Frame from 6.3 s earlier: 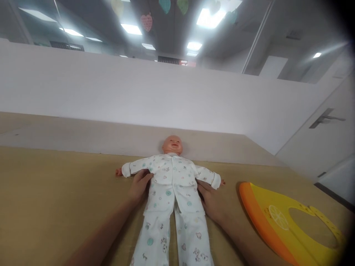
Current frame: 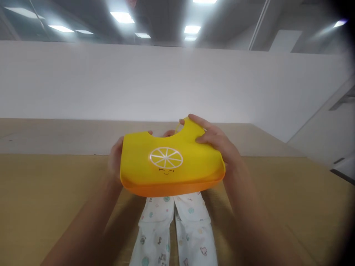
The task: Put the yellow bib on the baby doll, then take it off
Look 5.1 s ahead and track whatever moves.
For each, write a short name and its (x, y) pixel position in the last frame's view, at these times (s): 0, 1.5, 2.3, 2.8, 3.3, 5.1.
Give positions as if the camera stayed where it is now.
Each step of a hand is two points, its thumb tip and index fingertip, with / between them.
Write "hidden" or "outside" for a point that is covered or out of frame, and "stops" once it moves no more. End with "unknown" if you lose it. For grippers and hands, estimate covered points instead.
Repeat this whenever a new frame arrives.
yellow bib with orange pocket: (171, 163) (172, 173) (174, 169) (174, 170) (174, 170) (175, 183)
baby doll in white pajamas: (173, 207) (173, 207) (173, 207) (173, 207) (173, 207) (171, 193)
right hand: (198, 140)/(190, 117) (193, 135)/(195, 123) (191, 137)/(193, 120) (186, 148)/(191, 134) (184, 147)/(188, 139) (187, 142)/(182, 144)

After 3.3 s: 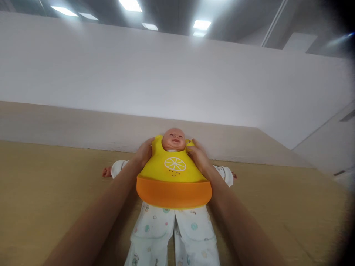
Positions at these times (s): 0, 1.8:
yellow bib with orange pocket: (174, 172) (175, 188)
baby doll in white pajamas: (174, 196) (175, 206)
right hand: (187, 148)/(192, 139) (191, 143)/(186, 144)

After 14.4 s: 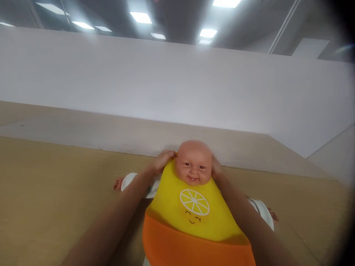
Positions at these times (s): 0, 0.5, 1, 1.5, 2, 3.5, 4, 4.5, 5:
yellow bib with orange pocket: (193, 216) (191, 214) (188, 208) (187, 205) (186, 202) (186, 205) (188, 210) stops
baby doll in white pajamas: (192, 222) (191, 224) (188, 222) (188, 223) (188, 228) stops

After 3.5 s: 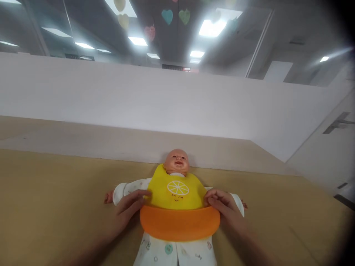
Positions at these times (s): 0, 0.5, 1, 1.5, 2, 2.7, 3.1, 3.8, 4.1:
right hand: (207, 198)/(206, 201) (217, 225)/(209, 209) (218, 230)/(211, 214) (215, 224)/(209, 212) (242, 183)/(242, 188) (237, 192)/(240, 196) stops

